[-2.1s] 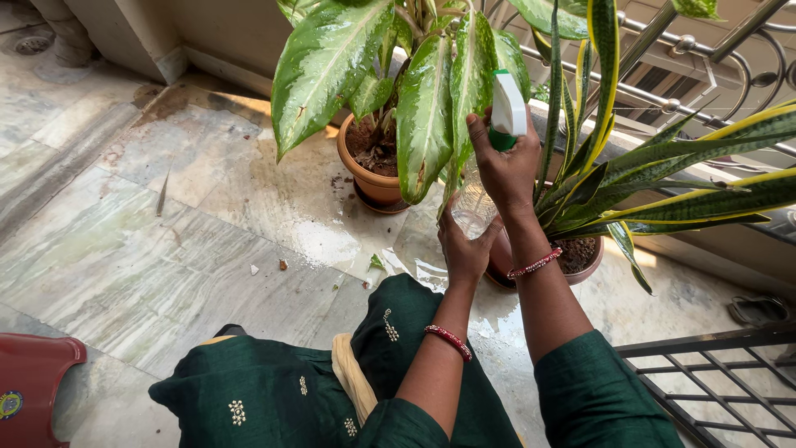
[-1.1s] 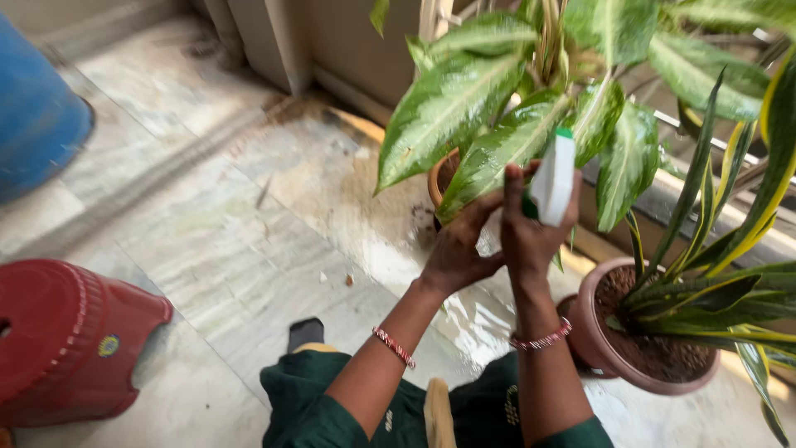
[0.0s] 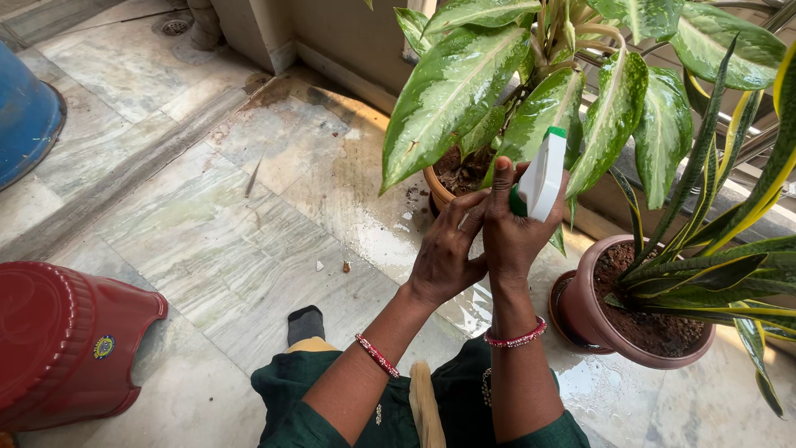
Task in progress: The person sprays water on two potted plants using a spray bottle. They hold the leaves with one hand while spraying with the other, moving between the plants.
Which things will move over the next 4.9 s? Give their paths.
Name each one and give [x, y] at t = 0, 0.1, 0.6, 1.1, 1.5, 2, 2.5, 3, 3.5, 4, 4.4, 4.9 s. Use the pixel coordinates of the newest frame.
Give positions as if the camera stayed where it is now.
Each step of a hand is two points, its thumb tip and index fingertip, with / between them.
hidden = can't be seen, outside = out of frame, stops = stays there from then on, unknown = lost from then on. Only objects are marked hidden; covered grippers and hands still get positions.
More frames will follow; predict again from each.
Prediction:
clear spray bottle with white and green trigger head: [532, 193] [525, 189] [528, 189] [531, 189] [547, 193] [551, 191] [554, 191] [550, 189] [551, 191] [550, 191] [553, 201] [553, 202]
left hand: [498, 250]/[495, 190] [497, 252]/[487, 190] [503, 256]/[494, 195] [507, 255]/[496, 193] [514, 255]/[506, 192] stops
right hand: [498, 163]/[516, 170] [492, 164]/[512, 166] [494, 165]/[506, 172] [500, 166]/[520, 167] [519, 163]/[533, 173] [524, 162]/[536, 173] [529, 161]/[542, 169] [523, 162]/[541, 165] [521, 163]/[540, 169] [521, 163]/[540, 167] [527, 165]/[547, 171] [526, 168]/[544, 177]

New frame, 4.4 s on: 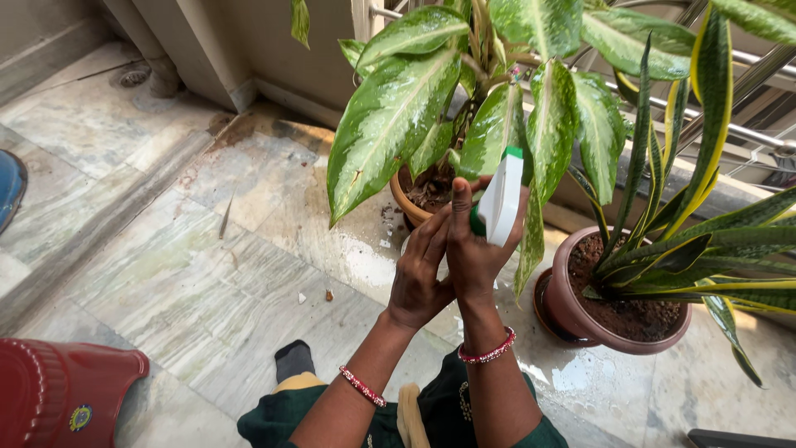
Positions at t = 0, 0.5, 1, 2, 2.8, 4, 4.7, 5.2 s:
clear spray bottle with white and green trigger head: [493, 213] [494, 213] [488, 212] [494, 213] [506, 214] [485, 217] [464, 214] [460, 217]
left hand: [469, 266]/[449, 209] [469, 269]/[453, 212] [467, 272]/[453, 215] [467, 274]/[457, 218] [472, 271]/[459, 214] [468, 272]/[445, 225] [462, 266]/[433, 230] [465, 269]/[431, 232]
right hand: [458, 184]/[480, 186] [461, 186]/[481, 191] [460, 191]/[477, 191] [464, 194]/[482, 198] [478, 189]/[498, 193] [454, 196]/[475, 199] [427, 199]/[453, 197] [421, 203]/[446, 201]

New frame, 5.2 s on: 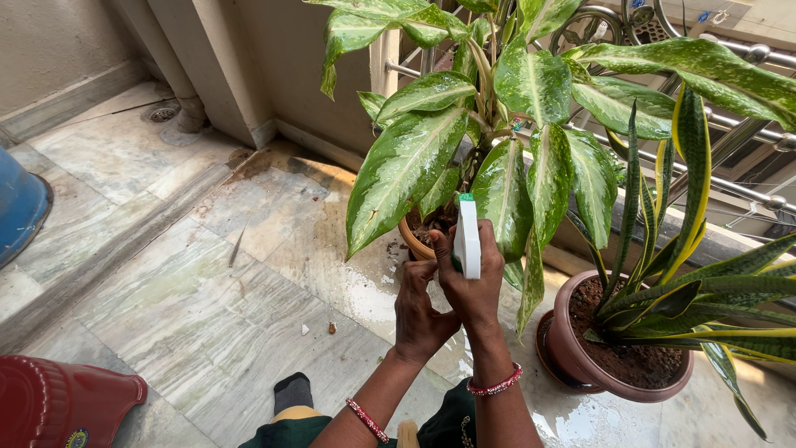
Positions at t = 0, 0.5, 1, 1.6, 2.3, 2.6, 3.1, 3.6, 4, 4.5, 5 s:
clear spray bottle with white and green trigger head: [466, 249] [464, 249] [479, 240] [499, 242] [501, 242] [476, 245] [439, 259] [421, 274] [415, 275] [412, 268] [409, 263]
left hand: [469, 299]/[439, 262] [470, 295]/[437, 262] [471, 297]/[444, 255] [474, 300]/[456, 249] [474, 306]/[462, 247] [458, 294]/[457, 246] [455, 281]/[432, 228] [437, 291]/[446, 274] [442, 275]/[438, 263] [434, 263]/[429, 257] [430, 258]/[420, 264]
right hand: [431, 235]/[454, 234] [428, 236]/[451, 233] [447, 226]/[464, 229] [470, 221]/[482, 227] [471, 224]/[480, 232] [453, 243]/[465, 232] [445, 320]/[471, 230] [404, 322]/[416, 273] [401, 325]/[406, 286] [398, 325]/[402, 287] [394, 324]/[399, 289]

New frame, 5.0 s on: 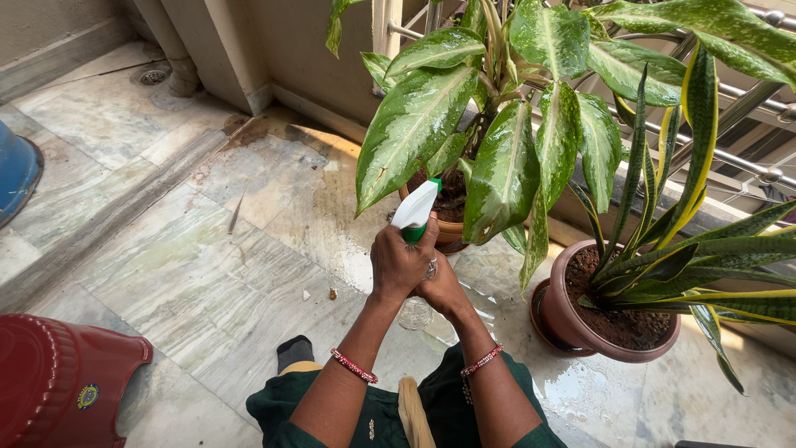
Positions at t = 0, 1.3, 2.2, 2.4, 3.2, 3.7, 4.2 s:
clear spray bottle with white and green trigger head: [415, 225] [412, 226] [428, 233] [425, 230] [435, 238] stops
left hand: [437, 218]/[427, 226] [436, 221]/[430, 219] [451, 231]/[433, 225] [448, 228]/[434, 221] [461, 239]/[446, 223] [461, 244]/[446, 227] [464, 247]/[446, 236]

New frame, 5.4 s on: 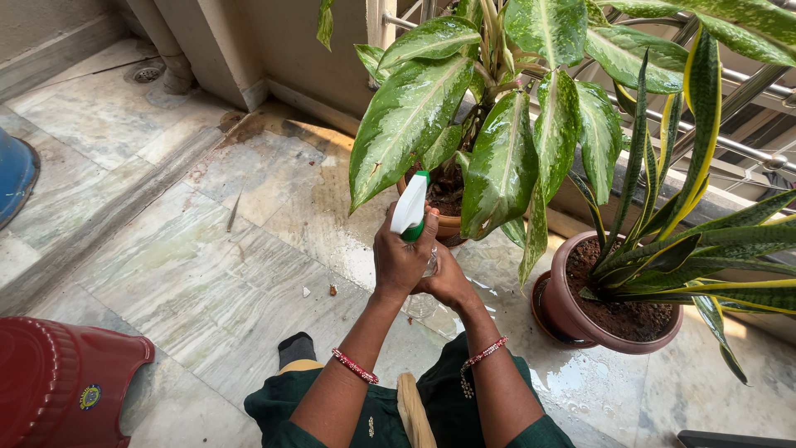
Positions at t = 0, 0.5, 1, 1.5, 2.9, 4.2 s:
right hand: [406, 289]/[406, 242] [403, 281]/[404, 248] stops

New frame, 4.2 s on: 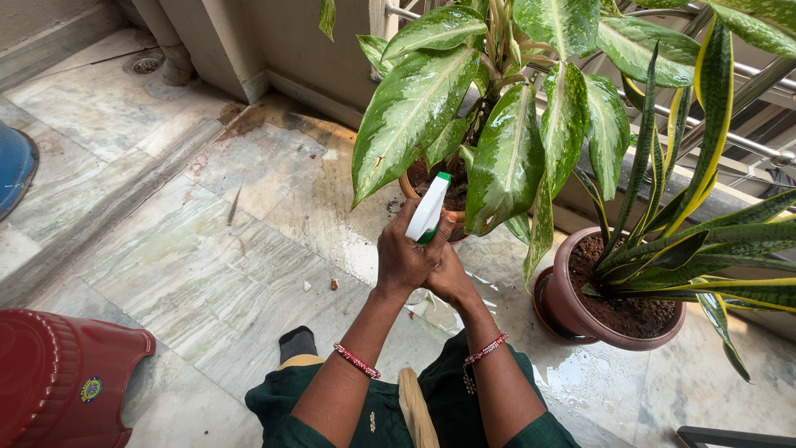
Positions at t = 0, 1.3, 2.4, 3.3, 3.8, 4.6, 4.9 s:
clear spray bottle with white and green trigger head: [427, 221] [423, 214] [495, 224] [497, 233] [504, 235] stops
left hand: [452, 219]/[436, 211] [454, 221]/[422, 198] [481, 272]/[444, 193] [453, 282]/[447, 234] [448, 283]/[452, 234] [456, 284]/[449, 236] [456, 289]/[447, 245]
right hand: [404, 270]/[412, 239] [409, 275]/[422, 217] [463, 220]/[472, 209] [468, 222]/[476, 207] [477, 218]/[481, 214] [480, 212]/[486, 209] [475, 211]/[479, 211]

